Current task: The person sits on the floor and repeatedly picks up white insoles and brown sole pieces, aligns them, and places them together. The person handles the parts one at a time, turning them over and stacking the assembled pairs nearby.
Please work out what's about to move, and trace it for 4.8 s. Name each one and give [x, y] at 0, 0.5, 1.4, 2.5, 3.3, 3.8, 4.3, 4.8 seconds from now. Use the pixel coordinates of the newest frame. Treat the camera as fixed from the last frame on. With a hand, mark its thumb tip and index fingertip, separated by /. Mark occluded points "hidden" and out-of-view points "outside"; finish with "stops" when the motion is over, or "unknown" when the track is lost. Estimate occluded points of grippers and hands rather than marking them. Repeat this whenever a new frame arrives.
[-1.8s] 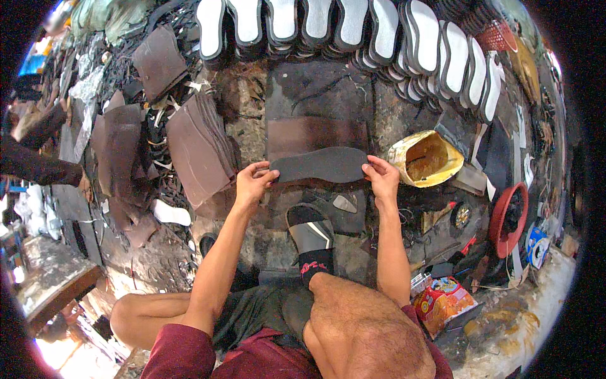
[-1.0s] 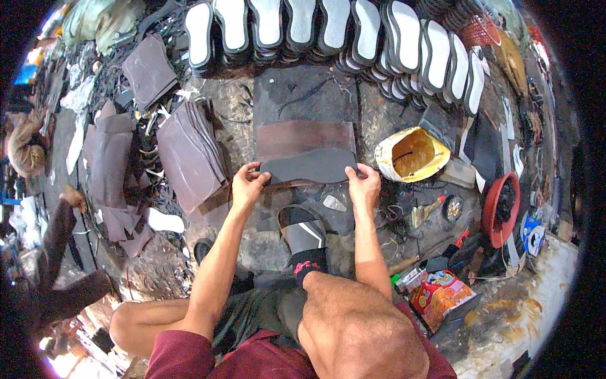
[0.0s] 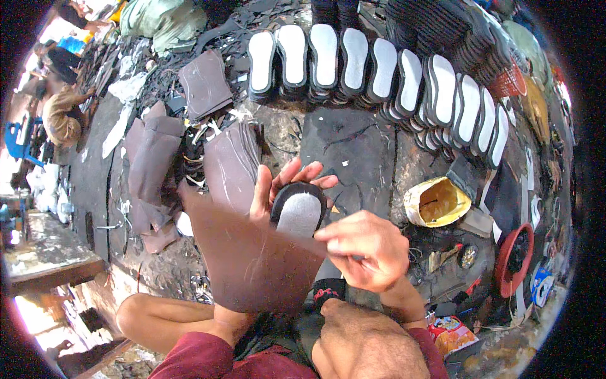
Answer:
black insole with white pad: [298, 216] hidden hidden [345, 174] stops
brown sole sheet: [258, 261] [275, 241] [326, 215] [355, 189] stops
black insole with white pad: [441, 90] [441, 90] [441, 90] [441, 90] [437, 75] [378, 76] [328, 137] [312, 197]
left hand: [250, 172]/[289, 161] [256, 180]/[282, 155] [314, 190]/[310, 181] [294, 183]/[289, 168] [308, 202]/[290, 183] [373, 99]/[367, 94] [336, 175]/[317, 137] [248, 155]/[293, 140]
right hand: [329, 247]/[332, 245] [318, 221]/[353, 173] [328, 174]/[327, 173] [437, 107]/[460, 98] [423, 103]/[448, 82] [382, 117]/[404, 92] [418, 97]/[443, 87] [336, 267]/[331, 266]

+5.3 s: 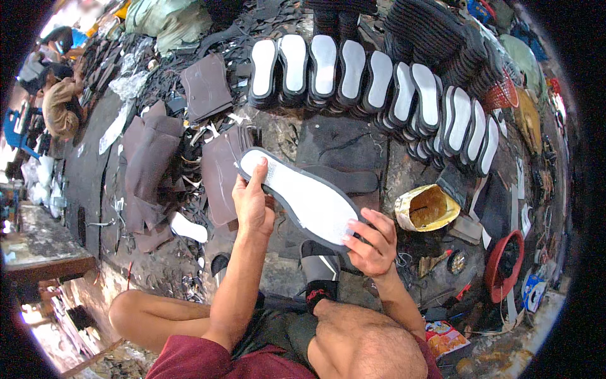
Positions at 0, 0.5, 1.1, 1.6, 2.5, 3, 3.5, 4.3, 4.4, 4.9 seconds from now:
brown sole sheet: [358, 201] [358, 201] [358, 201] [358, 201] [251, 211] [242, 237] [254, 227] [291, 206] [293, 214] [305, 237]
black insole with white pad: [303, 199] [342, 204] [337, 211] [337, 209] [296, 186] [295, 201] [306, 174] hidden hidden hidden
left hand: [260, 157]/[251, 152] [301, 202]/[297, 194] [299, 207]/[295, 201] [301, 208]/[295, 200] [229, 152]/[272, 126] [238, 172]/[285, 142] [257, 175]/[287, 151] [252, 211]/[218, 143] [281, 226]/[271, 172] [279, 229]/[277, 209]
right hand: [345, 241]/[348, 237] [380, 205]/[388, 192] [369, 214]/[377, 204] [368, 213]/[384, 207] [316, 213]/[333, 162] [305, 244]/[318, 236] [307, 209]/[327, 190] [306, 220]/[314, 178] [301, 227]/[305, 184] [307, 196]/[304, 187]

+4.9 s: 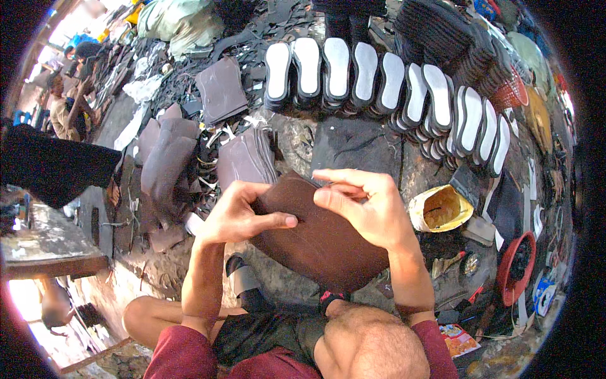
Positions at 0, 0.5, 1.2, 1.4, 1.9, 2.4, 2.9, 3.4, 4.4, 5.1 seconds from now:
brown sole sheet: [320, 237] [305, 224] [171, 141] stops
brown sole sheet: [242, 161] [242, 161] [242, 161] [249, 179] [318, 202] [346, 212] [346, 212] [346, 212] [355, 191] [351, 193]
black insole with white pad: [437, 96] [437, 96] [437, 96] [437, 96] [437, 96] [437, 91] [346, 163] [323, 163] [413, 157] [356, 217]
left hand: [294, 228]/[292, 209] [266, 190]/[271, 197] [228, 163]/[220, 153] [237, 160]/[233, 158] [345, 232]/[348, 215] [333, 217]/[325, 190] [341, 178]/[321, 165] [333, 188]/[305, 171] [332, 188]/[333, 183] [319, 225]/[312, 220]
right hand: [322, 194]/[319, 186] [277, 180]/[277, 171] [291, 200]/[292, 184] [308, 208]/[310, 192] [360, 189]/[354, 182] [429, 117]/[448, 96] [357, 204]/[397, 161] [366, 213]/[379, 184] [458, 163]/[464, 153] [388, 207]/[391, 197]

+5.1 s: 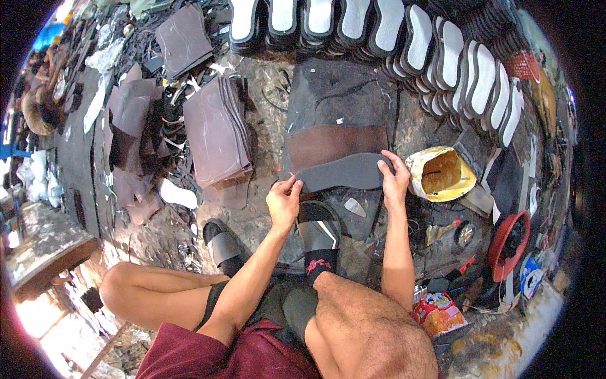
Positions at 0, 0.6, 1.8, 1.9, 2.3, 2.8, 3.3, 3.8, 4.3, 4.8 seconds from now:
brown sole sheet: [336, 145] [336, 145] [351, 166] [353, 159] [302, 94] [340, 159] [335, 145] stops
black insole with white pad: [343, 172] [345, 173] hidden hidden hidden [330, 123] [334, 128] stops
black insole with white pad: [450, 55] [450, 55] [450, 55] [450, 55] [450, 55] [450, 55] [451, 48] [313, 88] [304, 115] [350, 120]
left hand: [300, 182]/[292, 176] [301, 182]/[293, 179] [298, 207]/[309, 181] [302, 210]/[311, 179] [274, 149]/[290, 133] [332, 169]/[325, 147] [331, 185]/[332, 167] [311, 100]/[302, 86] [290, 101]/[293, 93] [271, 124]/[279, 112]
right hand: [380, 163]/[384, 151] [379, 163]/[384, 148] [385, 125]/[384, 112] [386, 113]/[385, 104] [341, 163]/[389, 102] [388, 125]/[402, 112] [432, 58]/[459, 56] [329, 152]/[366, 111] [387, 154]/[399, 100] [421, 117]/[421, 101]

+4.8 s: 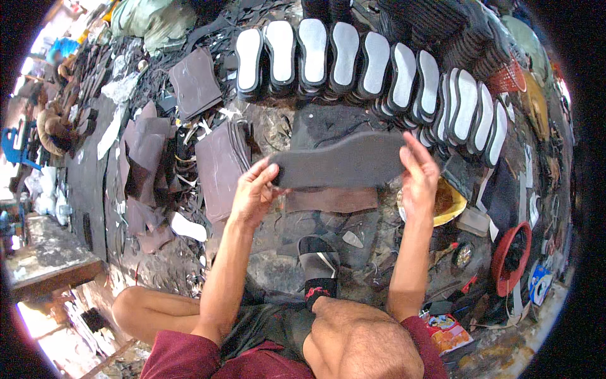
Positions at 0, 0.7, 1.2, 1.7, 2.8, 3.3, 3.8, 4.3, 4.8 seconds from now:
brown sole sheet: [331, 198] [331, 198] [331, 198] [331, 198] [234, 242] [240, 229] [278, 241] [279, 245] [139, 146]
black insole with white pad: [339, 161] [329, 195] [330, 196] [335, 196] [285, 205] hidden hidden hidden hidden
left hand: [272, 167]/[279, 156] [293, 199]/[287, 191] [295, 198]/[290, 191] [294, 197]/[290, 190] [237, 187]/[287, 155] [221, 175]/[246, 136] [256, 245]/[253, 197] [250, 195]/[255, 198] [158, 184]/[157, 182]
right hand: [401, 151]/[403, 136] [366, 195]/[375, 183] [366, 193]/[374, 182] [366, 196]/[378, 191] [304, 233]/[314, 225] [278, 236]/[312, 176] [292, 235]/[292, 207] [283, 198]/[284, 184] [335, 172]/[341, 153]

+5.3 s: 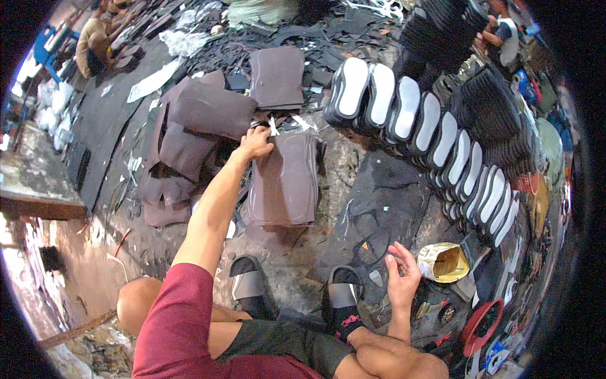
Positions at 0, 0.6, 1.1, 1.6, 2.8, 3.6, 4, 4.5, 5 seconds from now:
brown sole sheet: [284, 180] [330, 201] [408, 224] stops
black insole with white pad: [492, 195] [492, 195] [492, 195] [491, 194] [470, 190] [395, 183] [375, 207] [383, 210] [427, 227]
black insole with white pad: hidden hidden hidden hidden [500, 201] [475, 183] [467, 186] [512, 211] [508, 218]
left hand: [276, 149]/[274, 137] [328, 226]/[328, 217] [353, 242]/[358, 221] [339, 223]/[332, 204] [473, 198]/[471, 194] [399, 200]/[395, 184] [376, 225]/[372, 210] [383, 228]/[380, 213] [399, 239]/[402, 227]
right hand: [391, 258]/[398, 245] [363, 245]/[360, 234] [439, 217]/[454, 210] [480, 199]/[496, 198] [484, 216]/[495, 213] [448, 184]/[474, 195] [444, 193]/[456, 187] [481, 203]/[495, 198] [454, 197]/[455, 185]

